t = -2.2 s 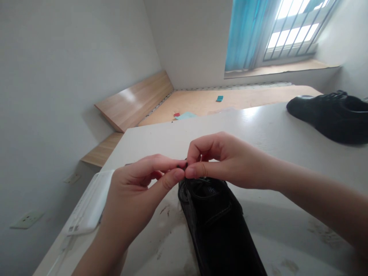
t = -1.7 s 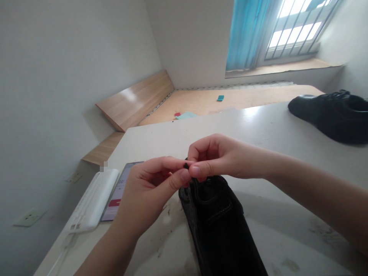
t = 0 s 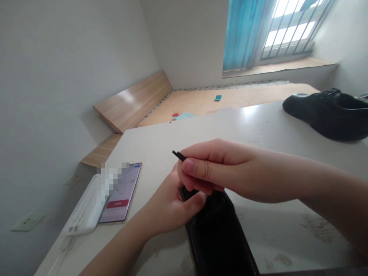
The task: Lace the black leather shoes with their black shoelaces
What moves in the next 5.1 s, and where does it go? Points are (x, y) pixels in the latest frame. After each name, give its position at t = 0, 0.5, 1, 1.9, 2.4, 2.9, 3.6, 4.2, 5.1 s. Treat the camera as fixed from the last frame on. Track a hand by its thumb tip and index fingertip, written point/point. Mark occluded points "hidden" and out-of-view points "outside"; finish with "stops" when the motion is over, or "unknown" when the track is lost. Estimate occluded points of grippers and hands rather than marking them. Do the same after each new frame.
black leather shoe: (214, 225) hidden hidden (215, 219) (211, 216) (213, 222) (211, 219) (213, 220) (210, 218)
black shoelace: (185, 163) (178, 177) hidden (210, 161) (199, 155) (168, 163) (188, 175) (190, 175) (195, 184)

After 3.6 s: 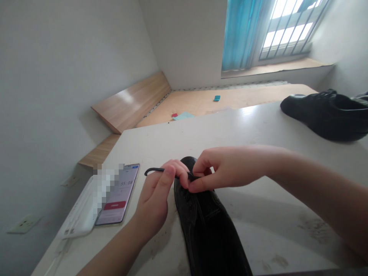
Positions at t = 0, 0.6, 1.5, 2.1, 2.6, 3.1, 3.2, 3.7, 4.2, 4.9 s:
black leather shoe: (208, 221) (210, 222) (208, 219) (211, 220) (217, 217) stops
black shoelace: (185, 176) (187, 177) (193, 185) (196, 179) (194, 173) (193, 166) (193, 165) (191, 166) (193, 168) (191, 164)
left hand: (172, 163)/(183, 191) (179, 186)/(195, 187) (171, 165)/(162, 171) (189, 177)/(179, 191) (187, 181)/(175, 199) (193, 168)/(196, 169) (192, 165)/(194, 167) (194, 165)/(191, 164) (197, 164)/(190, 167) (196, 168)/(193, 165)
right hand: (186, 192)/(216, 186) (193, 186)/(206, 188) (216, 148)/(224, 151) (205, 177)/(224, 183) (206, 169)/(219, 177) (200, 169)/(201, 176) (199, 168)/(199, 174) (196, 165)/(200, 163) (198, 165)/(206, 174) (196, 162)/(205, 168)

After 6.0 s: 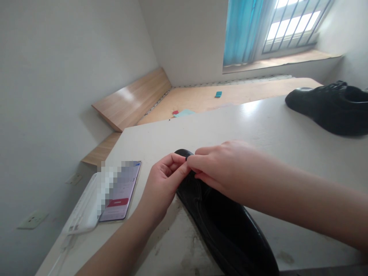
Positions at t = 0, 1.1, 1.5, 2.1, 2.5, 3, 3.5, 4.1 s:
black shoelace: (188, 162) (193, 165) (194, 166) (196, 170) (196, 170) (198, 166) (198, 166) (203, 167)
left hand: (197, 164)/(189, 167) (190, 168)/(194, 170) (188, 168)/(194, 171) (193, 172)/(196, 180) (196, 177)/(193, 188) (197, 175)/(195, 183) (192, 170)/(182, 187) (195, 172)/(181, 183)
right hand: (206, 176)/(205, 177) (198, 168)/(200, 172) (195, 167)/(202, 172) (196, 167)/(202, 169) (193, 161)/(199, 164) (189, 163)/(202, 169) (195, 170)/(212, 167) (203, 169)/(214, 166)

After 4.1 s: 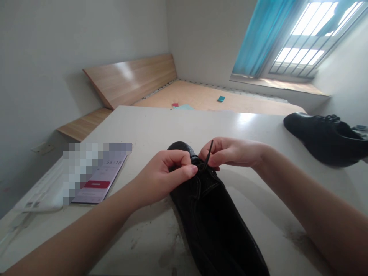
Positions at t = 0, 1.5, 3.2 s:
black leather shoe: (213, 212) (248, 184) hidden
black shoelace: (202, 165) (345, 96) (345, 96)
left hand: (197, 168)/(179, 177) (177, 143)/(177, 157) (186, 154)/(184, 164)
right hand: (206, 167)/(216, 166) (271, 197)/(284, 194) unknown

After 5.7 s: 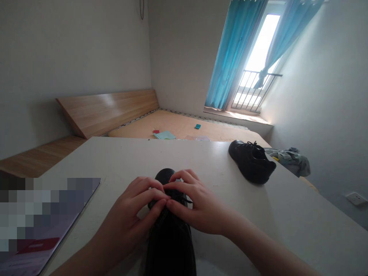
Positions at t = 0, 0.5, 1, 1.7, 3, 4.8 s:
black leather shoe: (170, 228) (171, 224) (172, 222) (169, 221) (166, 213) (168, 222)
black shoelace: (173, 198) (176, 196) (175, 198) (189, 188) (168, 201) (173, 208)
left hand: (162, 197)/(166, 206) (164, 202)/(169, 201) (166, 205)/(173, 202) (161, 208)/(165, 205) (161, 211)/(158, 211) (163, 219)/(169, 208)
right hand: (165, 201)/(161, 189) (172, 201)/(178, 197) (180, 194)/(181, 217) (228, 147)/(227, 160) (159, 239)/(164, 210) unknown

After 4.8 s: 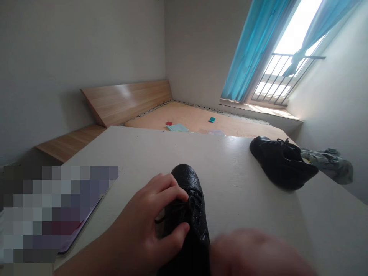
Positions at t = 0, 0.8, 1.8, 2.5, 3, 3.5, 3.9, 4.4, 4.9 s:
black leather shoe: (187, 224) (183, 234) (183, 230) (183, 230) (185, 230) (185, 231) (185, 234) stops
black shoelace: (191, 207) (186, 212) (191, 206) (195, 210) (195, 220) (194, 211) (187, 202) (183, 204) (193, 205)
left hand: (182, 220)/(188, 209) (185, 221)/(165, 233) (179, 197)/(187, 207) (181, 198)/(189, 205) (180, 197)/(187, 208) (182, 199)/(186, 204) (182, 203)/(177, 224) (153, 198)/outside (185, 208)/(187, 210)

